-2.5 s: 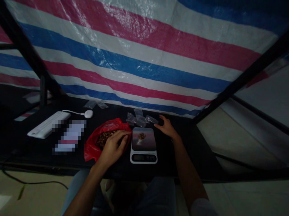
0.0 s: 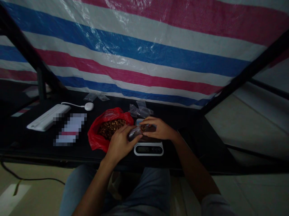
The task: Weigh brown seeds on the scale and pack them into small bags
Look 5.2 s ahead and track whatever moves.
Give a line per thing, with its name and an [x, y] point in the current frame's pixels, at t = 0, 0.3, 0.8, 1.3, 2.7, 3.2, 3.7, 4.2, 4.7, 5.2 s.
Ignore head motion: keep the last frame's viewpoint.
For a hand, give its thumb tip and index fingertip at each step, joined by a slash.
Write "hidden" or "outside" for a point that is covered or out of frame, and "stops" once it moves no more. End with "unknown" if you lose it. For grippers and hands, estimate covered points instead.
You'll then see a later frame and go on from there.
small clear plastic cup: [147, 128] [148, 128] [147, 127] [151, 120] [145, 128] stops
small clear zip bag: [135, 133] [135, 133] [138, 133] [138, 127] [137, 108] [136, 114] stops
left hand: [141, 135]/[138, 129] [141, 135]/[138, 129] [144, 138]/[141, 130] [141, 131]/[137, 125] [142, 105]/[131, 101] [114, 132]/[119, 124] [115, 128]/[119, 132] [143, 126]/[148, 128] [150, 127]/[156, 124] [120, 134]/[126, 126]
right hand: [143, 134]/[138, 126] [143, 136]/[140, 128] [143, 130]/[140, 125] [151, 128]/[149, 117] [146, 126]/[145, 121] [150, 117]/[149, 118] stops

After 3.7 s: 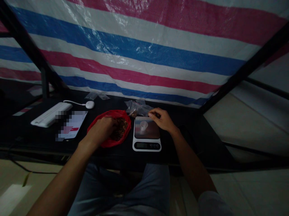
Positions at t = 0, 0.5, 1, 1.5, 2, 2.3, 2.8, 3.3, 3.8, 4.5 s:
left hand: [115, 125]/[119, 129] [142, 123]/[146, 124] [148, 123]/[154, 121] [120, 131]/[126, 123] [121, 126]/[126, 123] [117, 123]/[125, 121] [120, 126]/[124, 125] [124, 123]/[128, 124] unknown

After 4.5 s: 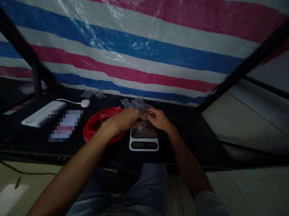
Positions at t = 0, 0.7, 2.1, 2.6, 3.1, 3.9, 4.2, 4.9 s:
left hand: [140, 125]/[145, 128] [140, 123]/[146, 124] [134, 126]/[138, 127] [144, 124]/[145, 126] [130, 121]/[132, 123] [129, 121]/[134, 121] [143, 123]/[147, 125] [138, 122]/[146, 124]
right hand: [146, 115]/[143, 113] [146, 116]/[143, 115] [144, 119]/[143, 120] [147, 117]/[144, 119] [146, 116]/[145, 119] [146, 116]/[145, 119] [147, 118]/[146, 120] [146, 128]/[147, 128]

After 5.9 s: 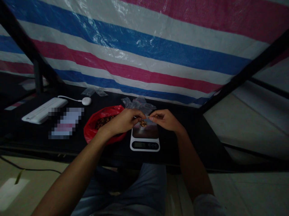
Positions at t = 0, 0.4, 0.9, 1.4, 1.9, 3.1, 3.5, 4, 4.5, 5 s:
small clear plastic cup: [143, 125] [143, 125] [143, 125] [143, 125] [143, 125] [147, 123] [148, 121] [147, 121] [145, 120] [146, 118]
small clear zip bag: [135, 106] [135, 106] [135, 106] [135, 106] [135, 107] [135, 127] [137, 125] [137, 123] stops
left hand: [141, 119]/[147, 121] [143, 119]/[148, 120] [144, 119]/[148, 114] [143, 121]/[149, 112] [140, 105]/[132, 98] [137, 132]/[135, 125] [142, 131]/[136, 124] [146, 130]/[138, 124] [148, 128]/[142, 120] [147, 126]/[140, 119]
right hand: [150, 119]/[148, 120] [153, 122]/[152, 123] [147, 124]/[144, 123] [147, 121]/[144, 120] [148, 119]/[146, 119] [145, 129]/[142, 122] [146, 126]/[142, 119] [141, 127]/[139, 119] [143, 123]/[140, 113] [147, 122]/[147, 112]

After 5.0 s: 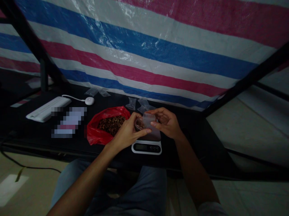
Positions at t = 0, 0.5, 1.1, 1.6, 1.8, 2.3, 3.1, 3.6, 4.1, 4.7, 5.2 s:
small clear plastic cup: [149, 121] [145, 127] stops
small clear zip bag: [140, 123] [136, 122] [142, 124] [139, 127] [138, 128] [140, 130] [141, 126] [171, 104] hidden hidden hidden
left hand: [149, 129]/[142, 121] [139, 127]/[135, 105] [138, 122]/[138, 118] [132, 120]/[133, 121] [132, 121]/[133, 123] [138, 123]/[138, 126] [140, 121]/[142, 124] [118, 130]/[123, 119] unknown
right hand: [150, 124]/[150, 114] [145, 131]/[143, 121] [148, 119]/[147, 121] [145, 122]/[145, 125] [145, 123]/[145, 126] [144, 126]/[143, 127] [145, 123]/[146, 125] [172, 104]/[173, 105] [159, 109]/[158, 111] stops

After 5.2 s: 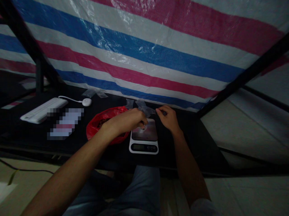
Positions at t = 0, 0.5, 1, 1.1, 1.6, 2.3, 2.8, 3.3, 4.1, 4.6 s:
left hand: [144, 126]/[148, 130] [144, 127]/[149, 129] [143, 128]/[150, 128] [144, 129]/[150, 129] [143, 128]/[150, 128] [135, 155]/[139, 151] [133, 156]/[137, 152] [133, 153]/[135, 144] [128, 144]/[130, 141] [119, 128]/[124, 123]
right hand: [157, 109]/[156, 112] [153, 129]/[154, 130] [153, 142]/[147, 146] [153, 141]/[147, 145] [154, 141]/[153, 146] [156, 160]/[146, 142] [167, 161]/[158, 142] [166, 160]/[154, 142] [162, 135]/[160, 134] [146, 126]/[144, 127]

